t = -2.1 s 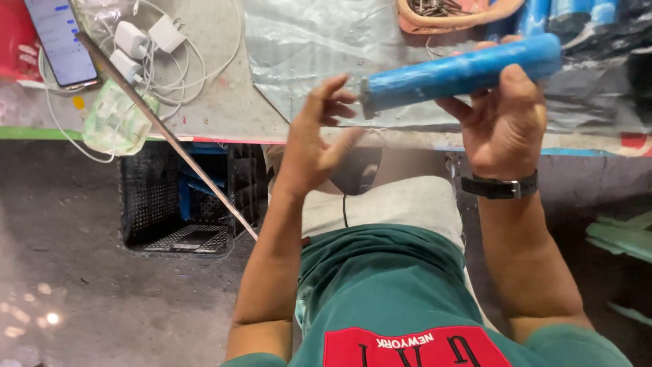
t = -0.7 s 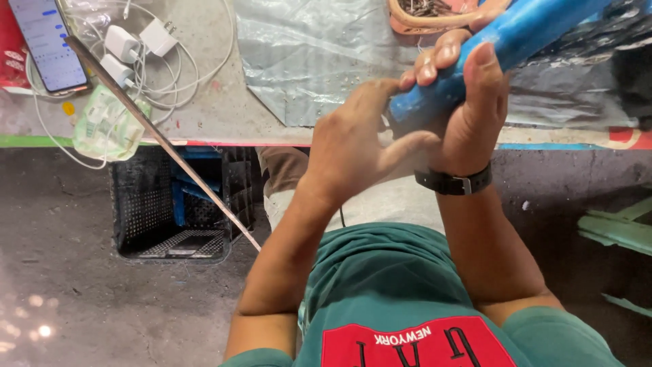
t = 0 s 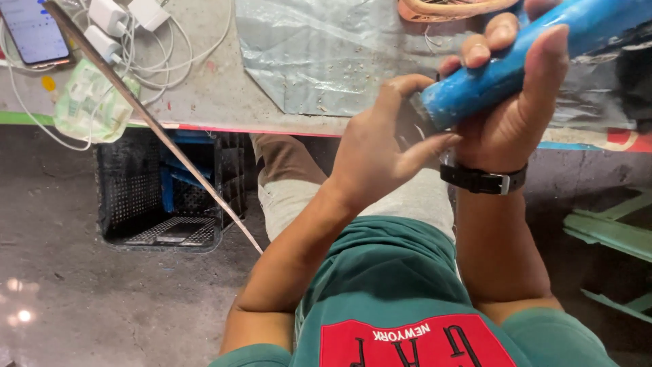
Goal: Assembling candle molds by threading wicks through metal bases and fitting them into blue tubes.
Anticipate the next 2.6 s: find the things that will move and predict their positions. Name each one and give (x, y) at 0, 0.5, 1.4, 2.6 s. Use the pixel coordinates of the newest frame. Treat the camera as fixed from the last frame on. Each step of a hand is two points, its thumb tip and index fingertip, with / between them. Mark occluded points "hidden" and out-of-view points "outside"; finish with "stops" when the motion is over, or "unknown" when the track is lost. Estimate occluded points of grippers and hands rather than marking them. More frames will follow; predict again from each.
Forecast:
blue tube mold with dark end cap: (522, 56) (518, 56) (473, 75) (453, 72)
left hand: (454, 140)/(426, 84) (451, 135)/(415, 86) (453, 130)/(426, 105) (418, 124)/(396, 70)
right hand: (560, 42)/(536, 8) (543, 16)/(518, 29) (510, 11)/(489, 35) (509, 27)/(479, 32)

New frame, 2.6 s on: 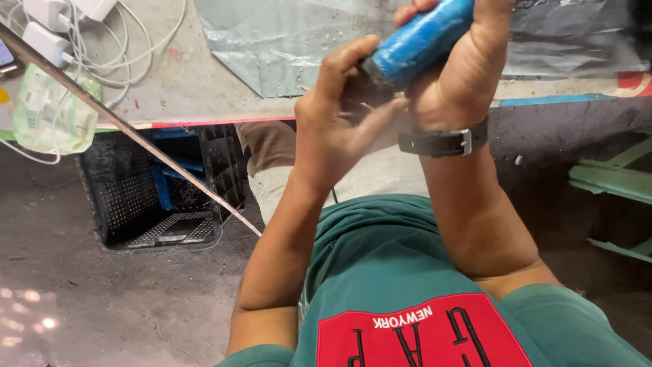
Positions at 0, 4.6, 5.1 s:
blue tube mold: hidden (26, 145) (399, 50)
left hand: (398, 102)/(366, 42) (133, 143)/(103, 130) (369, 114)/(376, 83)
right hand: outside outside (436, 29)/outside

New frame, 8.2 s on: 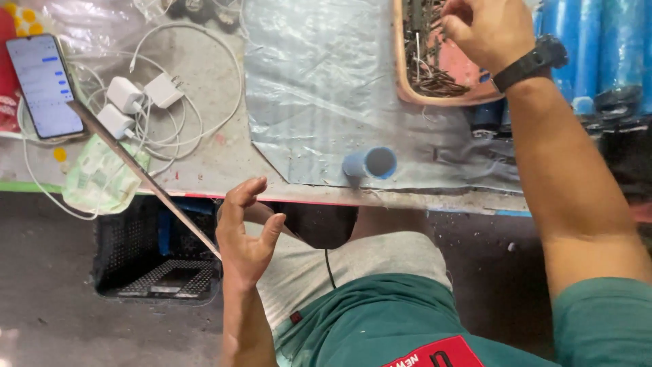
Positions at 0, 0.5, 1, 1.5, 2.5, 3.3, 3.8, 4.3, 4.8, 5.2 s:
round metal base with wick: hidden hidden (195, 5) (187, 6) outside outside (551, 225) (580, 263) (542, 283) (530, 273)
left hand: (282, 215)/(260, 184) (214, 99)/(215, 89) (163, 3)/(171, 2) (171, 3)/outside (204, 1)/outside outside (557, 316)/(651, 274) (601, 354)/outside (502, 312)/outside (489, 314)/(506, 364)
right hand: (451, 21)/(451, 11) (470, 91)/(469, 82) (560, 170)/(562, 162) (566, 159)/(566, 151) (579, 169)/(577, 158) (651, 155)/outside (548, 237)/(526, 229) (538, 247)/(515, 266) outside/(514, 248) (521, 283)/(519, 253)

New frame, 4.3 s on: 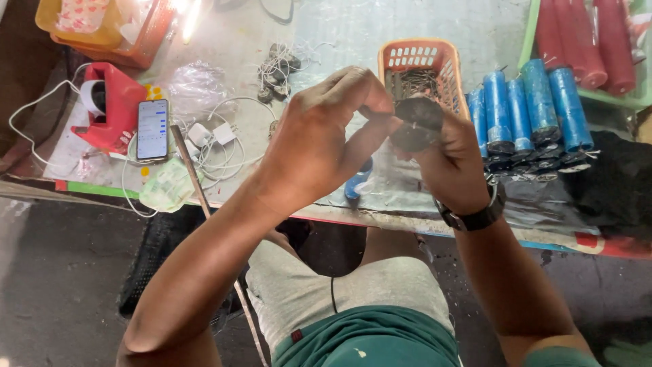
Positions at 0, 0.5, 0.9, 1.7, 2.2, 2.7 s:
round metal base with wick: (418, 124) (400, 132) (404, 140) (394, 144) (377, 126) (357, 70)
left hand: (395, 118)/(383, 110) (373, 130)/(367, 131) (371, 137)/(368, 138) (384, 156)/(383, 110) (386, 152)/(382, 103) (370, 96)/(357, 57)
right hand: (407, 130)/(393, 133) (413, 145)/(387, 118) (401, 147)/(390, 121) (382, 148)/(374, 121) (382, 140)/(365, 133) (375, 135)/(381, 137)

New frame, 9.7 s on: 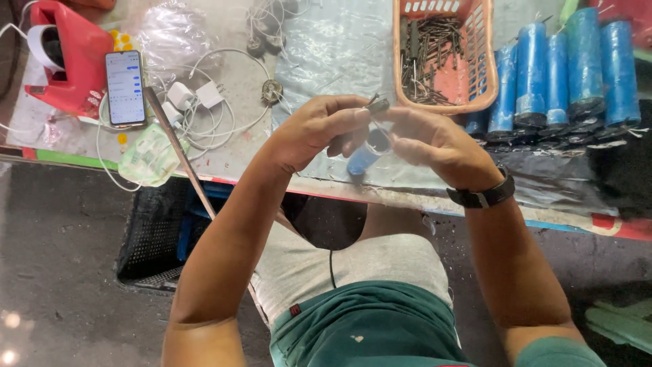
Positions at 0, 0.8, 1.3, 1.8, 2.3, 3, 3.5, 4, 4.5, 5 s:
blue tube mold: (367, 154) (367, 154) (367, 154) (367, 154) (367, 154) (367, 154) (368, 161) (369, 159) (478, 121) (472, 109)
round metal base with wick: (376, 106) (386, 115) (373, 119) (362, 135) (356, 133) (373, 135) (381, 139) (378, 140) (484, 78) (510, 84)
left hand: (363, 112)/(384, 110) (394, 141)/(389, 94) (375, 140)/(365, 97) (366, 155)/(356, 124) (370, 152)/(362, 114) (378, 155)/(376, 119) (380, 159)/(381, 122) (379, 160)/(377, 128) (364, 170)/(356, 140) (415, 179)/(408, 143)
right hand: (389, 141)/(366, 110) (370, 133)/(392, 145) (383, 147)/(388, 147) (366, 163)/(364, 152) (372, 154)/(384, 142) (380, 150)/(387, 147) (376, 157)/(400, 121) (367, 157)/(381, 135) (502, 96)/(465, 79) (518, 101)/(495, 76)

